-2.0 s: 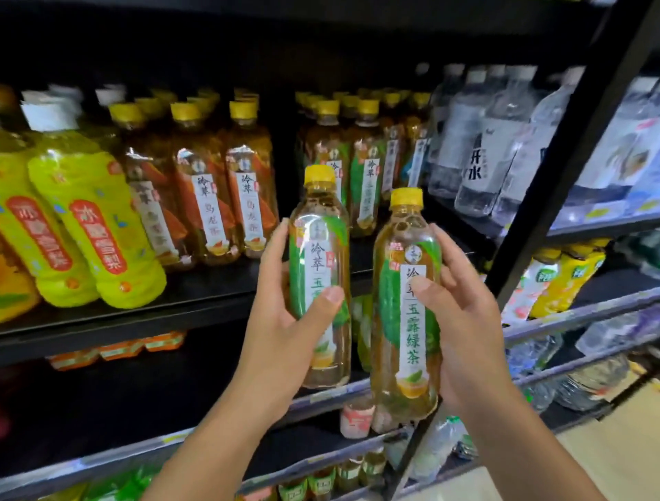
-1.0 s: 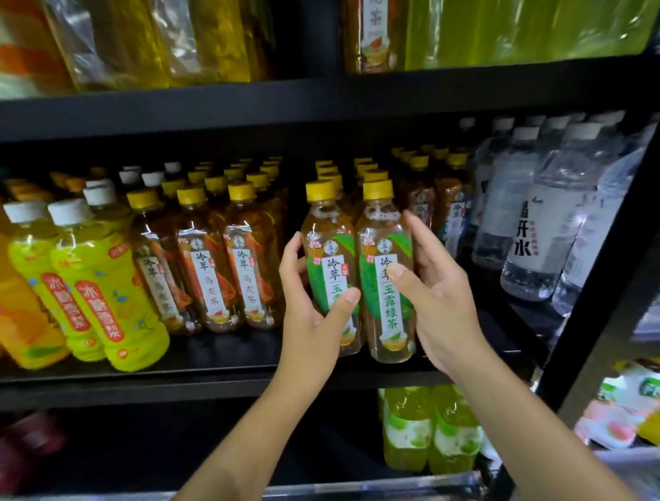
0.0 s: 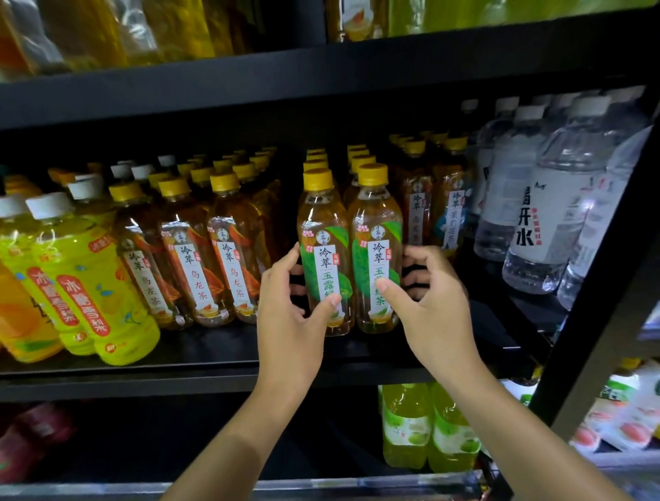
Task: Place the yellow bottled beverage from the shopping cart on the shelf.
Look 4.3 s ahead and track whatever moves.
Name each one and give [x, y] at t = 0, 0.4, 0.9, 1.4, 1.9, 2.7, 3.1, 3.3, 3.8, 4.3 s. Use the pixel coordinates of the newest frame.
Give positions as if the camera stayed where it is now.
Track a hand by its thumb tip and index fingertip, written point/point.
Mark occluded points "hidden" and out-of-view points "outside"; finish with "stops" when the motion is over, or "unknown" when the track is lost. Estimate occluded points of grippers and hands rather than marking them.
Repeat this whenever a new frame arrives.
small yellow-capped green tea bottle: [325, 254] [324, 236] [324, 221] [325, 234] [325, 234] hidden hidden hidden hidden hidden
small yellow-capped green tea bottle: [375, 251] [367, 232] [364, 220] [366, 226] [366, 226] hidden hidden hidden hidden hidden
left hand: [336, 295]/[300, 244] [333, 269]/[303, 224] [335, 262]/[307, 219] [317, 361]/[289, 303] outside/[110, 482] unknown
right hand: [378, 279]/[396, 253] [370, 254]/[387, 234] [365, 260]/[382, 222] [346, 342]/[351, 281] [214, 481]/[213, 399] outside outside outside outside outside

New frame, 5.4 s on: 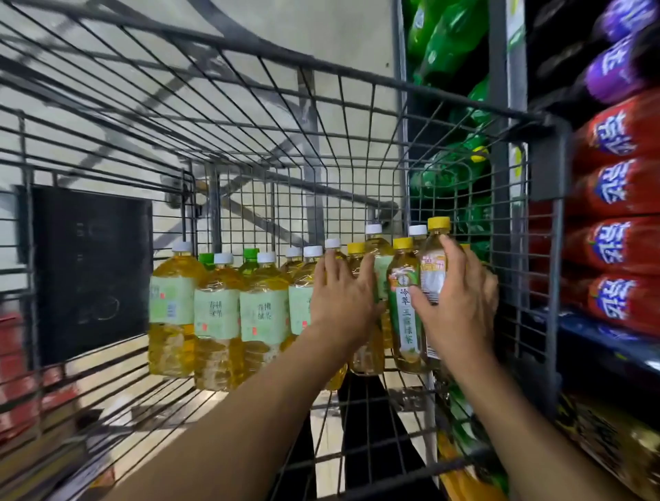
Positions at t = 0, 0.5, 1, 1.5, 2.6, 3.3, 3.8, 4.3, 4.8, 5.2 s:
small yellow-capped green tea bottle: [363, 315] [375, 322] [379, 321] [384, 322] hidden hidden hidden hidden hidden hidden
small yellow-capped green tea bottle: [438, 289] [447, 296] [458, 300] [463, 303] hidden hidden hidden hidden hidden hidden
left hand: [386, 298]/[366, 244] [400, 324]/[386, 264] [388, 339]/[375, 274] [390, 331]/[373, 277] unknown
right hand: [409, 287]/[447, 237] [415, 291]/[465, 241] [427, 294]/[480, 244] [449, 286]/[486, 252] unknown

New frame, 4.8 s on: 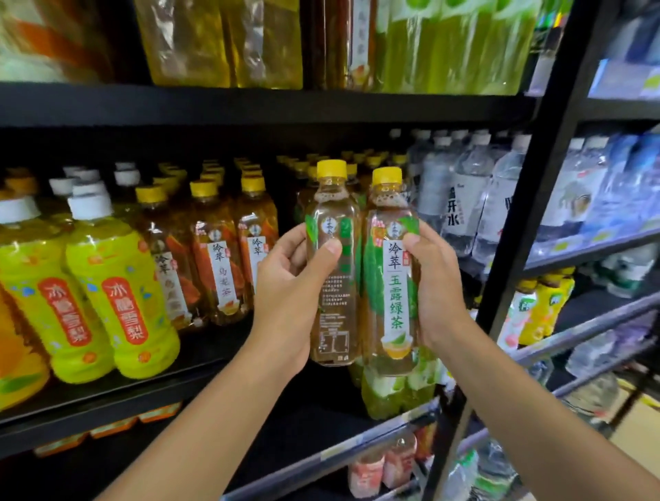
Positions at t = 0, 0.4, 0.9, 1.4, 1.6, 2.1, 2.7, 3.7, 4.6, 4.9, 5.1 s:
small yellow-capped green tea bottle: [333, 265] [348, 233] [373, 238] [371, 236] [359, 233] [348, 230] [345, 226] [348, 232] hidden hidden hidden
small yellow-capped green tea bottle: [391, 274] [387, 234] [392, 239] [388, 235] [378, 230] [369, 229] [366, 225] [380, 226] hidden hidden hidden
left hand: [333, 244]/[326, 226] [347, 224]/[313, 201] [358, 243]/[328, 222] [361, 252]/[319, 225] [346, 253]/[315, 224] [340, 267]/[309, 228] [340, 259]/[309, 231] [318, 403]/[280, 361] unknown
right hand: [397, 235]/[382, 225] [390, 209]/[378, 199] [392, 223]/[382, 205] [384, 222]/[380, 192] [368, 227]/[377, 187] [365, 248]/[369, 218] [362, 242]/[369, 228] [368, 358]/[353, 305] unknown

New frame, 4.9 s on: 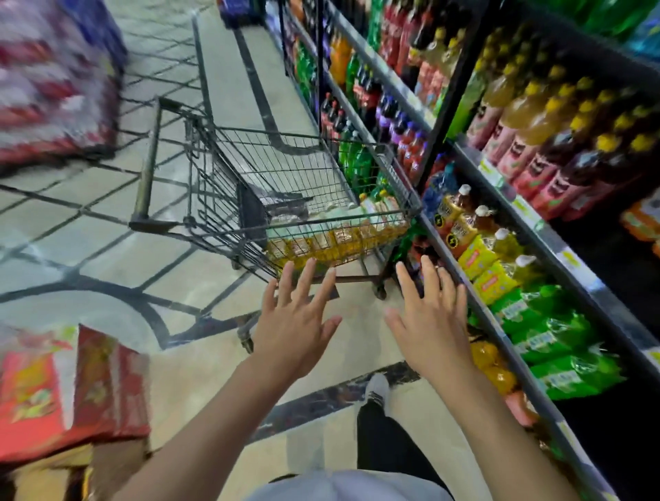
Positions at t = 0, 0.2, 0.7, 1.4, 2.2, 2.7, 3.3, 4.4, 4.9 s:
small yellow-capped green tea bottle: hidden hidden [372, 216] [372, 216] [372, 216] [372, 216] [366, 211] [317, 132] [371, 156]
small yellow-capped green tea bottle: hidden hidden [389, 212] [389, 212] [389, 212] [387, 212] [383, 213] [343, 132] [395, 152]
left hand: [341, 313]/[333, 266] [363, 263]/[350, 226] [369, 193]/[358, 165] [363, 189]/[356, 173] [368, 211]/[353, 206] [372, 213]/[362, 210] [368, 202]/[362, 207] [318, 124]/[316, 119] [367, 142]/[373, 131]
right hand: [385, 303]/[403, 260] [399, 255]/[415, 218] [397, 195]/[402, 170] [378, 196]/[383, 183] [385, 209]/[388, 199] [384, 217]/[388, 199] [379, 213]/[382, 208] [339, 136]/[341, 121] [391, 148]/[404, 138]

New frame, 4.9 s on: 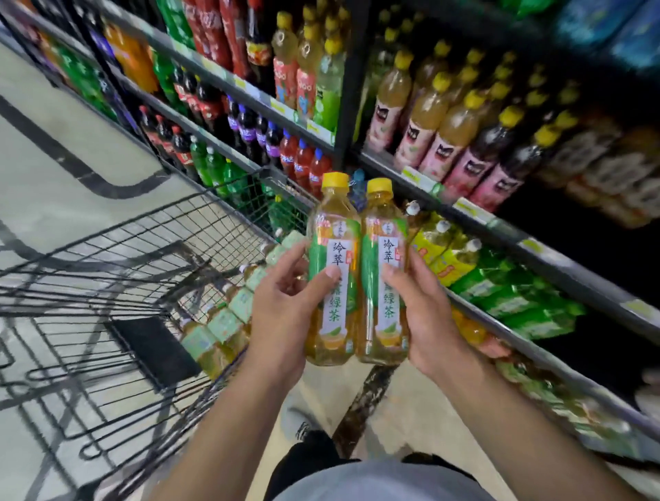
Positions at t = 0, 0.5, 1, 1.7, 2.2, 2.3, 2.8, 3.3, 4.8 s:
small yellow-capped green tea bottle: [333, 271] outside outside outside outside outside outside outside hidden
small yellow-capped green tea bottle: [383, 273] outside hidden outside outside outside outside outside hidden
left hand: [333, 273]/[326, 245] outside outside outside outside outside outside outside [294, 354]/[244, 333]
right hand: [373, 268]/[376, 239] outside unknown

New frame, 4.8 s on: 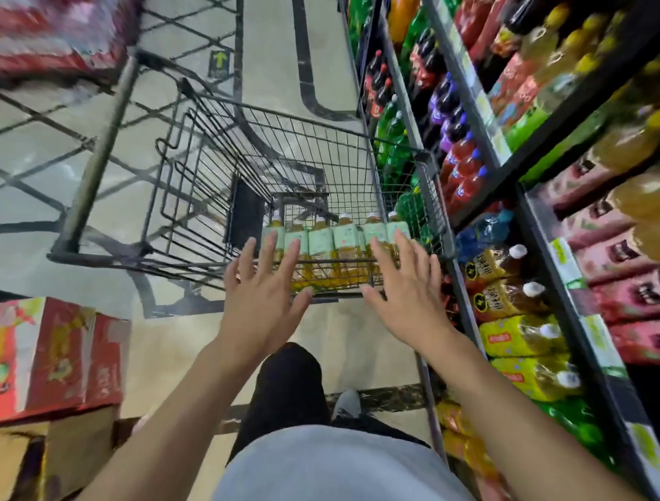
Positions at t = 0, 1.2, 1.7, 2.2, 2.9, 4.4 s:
large white-capped yellow tea bottle: [322, 251] [322, 251] [327, 248] [332, 247] [333, 255] [269, 225]
large white-capped yellow tea bottle: [349, 248] [349, 248] [351, 246] [358, 244] [361, 247] [316, 235]
left hand: [310, 284]/[293, 239] [332, 240]/[309, 228] [333, 249]/[317, 226] [344, 241]/[321, 234] [341, 240]/[329, 251] [272, 229]/[253, 218]
right hand: [364, 281]/[377, 234] [342, 245]/[356, 226] [343, 239]/[360, 230] [349, 233]/[374, 232] [349, 245]/[367, 241] [305, 226]/[310, 225]

